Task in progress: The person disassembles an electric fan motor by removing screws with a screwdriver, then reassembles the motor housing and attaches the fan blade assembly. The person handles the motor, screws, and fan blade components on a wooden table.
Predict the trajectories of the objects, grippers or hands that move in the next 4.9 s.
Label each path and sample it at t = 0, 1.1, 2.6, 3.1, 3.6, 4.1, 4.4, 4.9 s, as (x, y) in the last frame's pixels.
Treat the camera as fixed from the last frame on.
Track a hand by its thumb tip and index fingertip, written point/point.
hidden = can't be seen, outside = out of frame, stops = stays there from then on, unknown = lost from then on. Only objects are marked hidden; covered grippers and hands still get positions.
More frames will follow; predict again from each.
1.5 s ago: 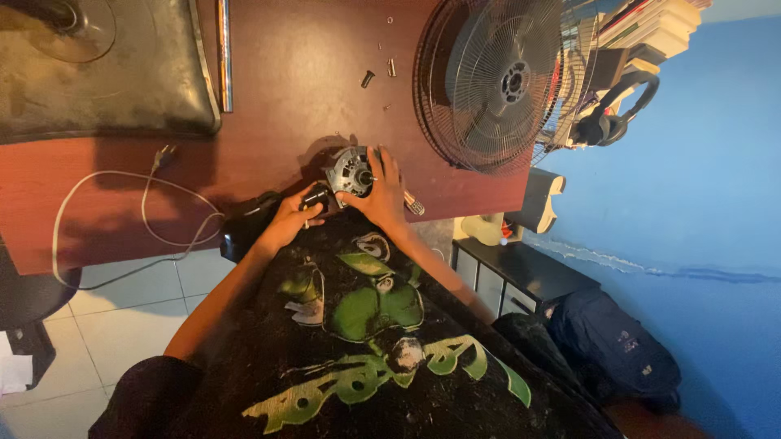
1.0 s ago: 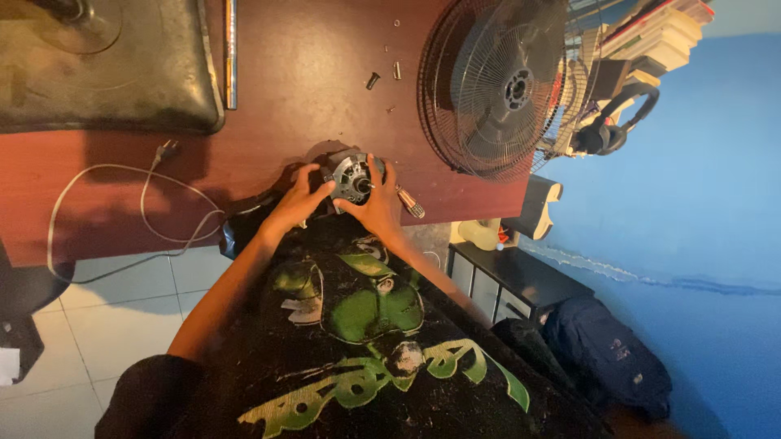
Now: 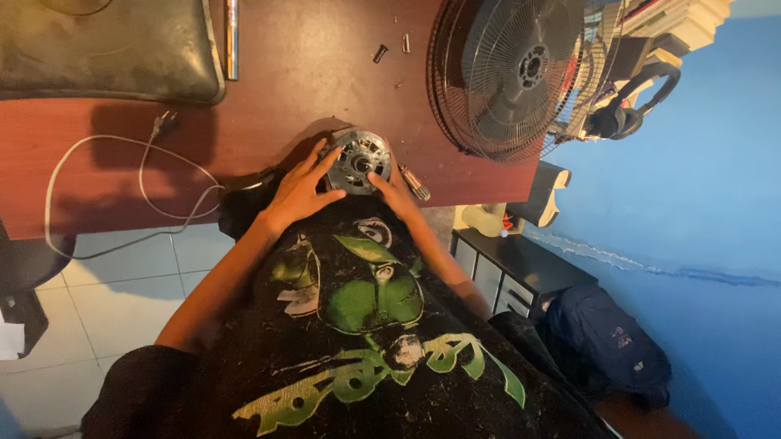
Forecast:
black round fan motor: (359, 163) (351, 139) (350, 138) (350, 148) (339, 160) (336, 168) (338, 167) (339, 161)
left hand: (341, 196)/(338, 150) (338, 183)/(331, 134) (331, 169)/(337, 143) (341, 180)/(318, 133) (330, 175)/(319, 136) (319, 163)/(321, 139) (321, 161)/(327, 137) (322, 153)/(325, 135)
right hand: (368, 174)/(384, 141) (367, 156)/(376, 125) (371, 139)/(380, 118) (387, 147)/(384, 134) (362, 172)/(367, 140) stops

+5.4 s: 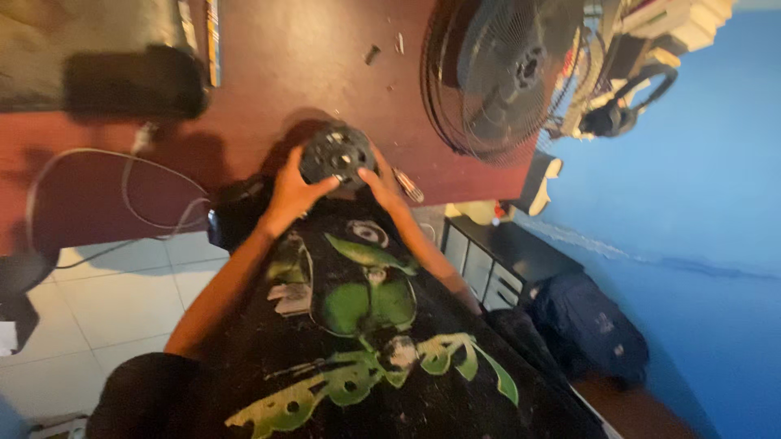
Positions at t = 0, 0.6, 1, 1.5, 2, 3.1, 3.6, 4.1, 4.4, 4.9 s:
black round fan motor: (337, 159) (335, 154) (350, 157) (325, 173) (320, 167) (334, 166) (330, 169) (329, 168) (335, 164) (332, 160)
left hand: (334, 181)/(313, 146) (318, 182)/(307, 143) (320, 167)/(320, 138) (313, 187)/(290, 152) (309, 206)/(269, 162) (317, 206)/(305, 188) (311, 205)/(304, 178) (317, 206)/(307, 183) (311, 208)/(305, 183) (313, 201)/(304, 170)
right hand: (358, 169)/(363, 138) (361, 166)/(364, 135) (372, 166)/(372, 142) (346, 189)/(352, 153) (339, 185)/(342, 148) (351, 173)/(353, 148) (348, 175)/(356, 144) (348, 168)/(355, 138) (358, 168)/(358, 142) (354, 164)/(365, 138)

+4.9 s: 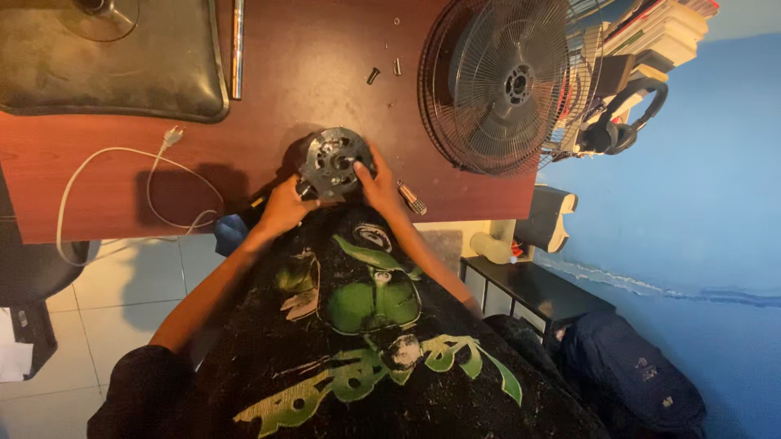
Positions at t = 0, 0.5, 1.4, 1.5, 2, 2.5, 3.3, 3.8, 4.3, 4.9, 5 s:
black round fan motor: (336, 163) (315, 140) (301, 145) (303, 150) (303, 153) (322, 149) (329, 155) (329, 156) stops
left hand: (318, 202)/(310, 173) (326, 192)/(308, 177) (268, 146)/(263, 130) (264, 149)/(267, 140) (261, 158)/(297, 155) (336, 194)/(280, 158) (333, 192)/(304, 152) (322, 191)/(282, 144) (322, 189)/(287, 154) (319, 196)/(284, 163) (318, 196)/(283, 161)
right hand: (356, 165)/(366, 143) (325, 174)/(345, 120) (355, 120)/(342, 120) (362, 121)/(351, 124) (349, 136)/(339, 136) (336, 142)/(332, 138) (330, 173)/(332, 163) (372, 143)/(352, 107) (370, 149)/(351, 118) (369, 151)/(350, 123) (366, 152)/(349, 126)

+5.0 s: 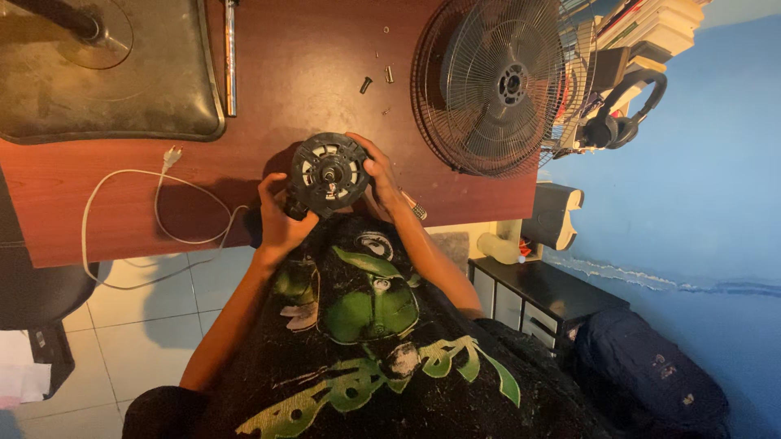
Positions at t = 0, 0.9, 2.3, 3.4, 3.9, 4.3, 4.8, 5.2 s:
left hand: (320, 206)/(284, 174) (315, 205)/(279, 172) (290, 207)/(288, 221) (274, 186)/(294, 194) (283, 187)/(289, 206) (281, 189)/(285, 210) (281, 190)/(281, 212) (279, 192)/(281, 216)
right hand: (364, 162)/(347, 136) (364, 162)/(347, 139) (360, 187)/(341, 144) (370, 167)/(346, 123) stops

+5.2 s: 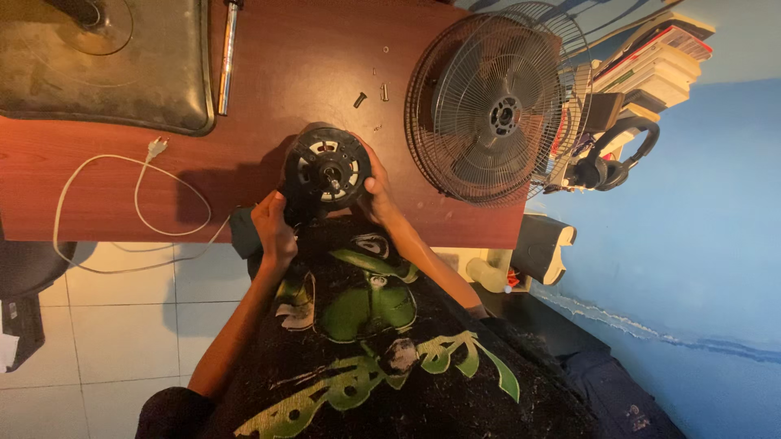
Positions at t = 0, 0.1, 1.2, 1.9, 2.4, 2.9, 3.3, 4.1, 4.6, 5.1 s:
black round fan motor: (327, 169) (327, 170) (323, 169) (319, 173) (319, 174) (319, 177) (320, 177) (317, 177) (300, 186) (298, 187)
left hand: (278, 193)/(278, 217) (278, 193)/(275, 216) (273, 194)/(274, 211) (272, 201)/(290, 195) (276, 198)/(272, 219) (276, 200)/(276, 218) (277, 202)/(270, 222) (276, 204)/(274, 221) (260, 210)/(270, 218) (260, 213)/(261, 230)
right hand: (369, 181)/(349, 136) (368, 180)/(349, 137) (363, 181)/(347, 137) (362, 183)/(343, 138) (364, 182)/(344, 138) (361, 183)/(344, 140) (363, 182)/(344, 141) (384, 168)/(355, 133) (392, 118)/(395, 107) (388, 113)/(390, 106)

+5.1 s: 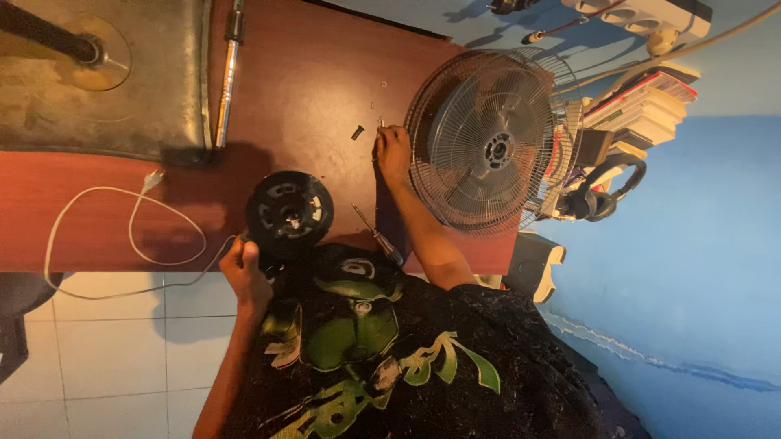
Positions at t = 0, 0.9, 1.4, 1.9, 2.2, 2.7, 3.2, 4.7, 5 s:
black round fan motor: (289, 213) (301, 211) (302, 212) (302, 209) (294, 204) (301, 205) stops
orange-handled screwdriver: (379, 239) (379, 239) (379, 239) (379, 239) (372, 235) (436, 183) (374, 202) (321, 240) (323, 237)
small metal screw: (379, 127) (327, 195) (320, 198) hidden hidden hidden hidden hidden hidden
left hand: (251, 241)/(252, 257) (263, 239)/(256, 258) (265, 237)/(262, 253) (260, 234)/(260, 258) (252, 231)/(256, 254) (259, 231)/(266, 248) (262, 231)/(271, 244) stops
right hand: (380, 137)/(382, 129) (335, 200)/(332, 195) (322, 204)/(321, 198) (359, 212)/(364, 193) (382, 246)/(385, 231) (478, 188)/(525, 149) (404, 206)/(436, 164) (335, 262)/(339, 232) (347, 270)/(339, 222)

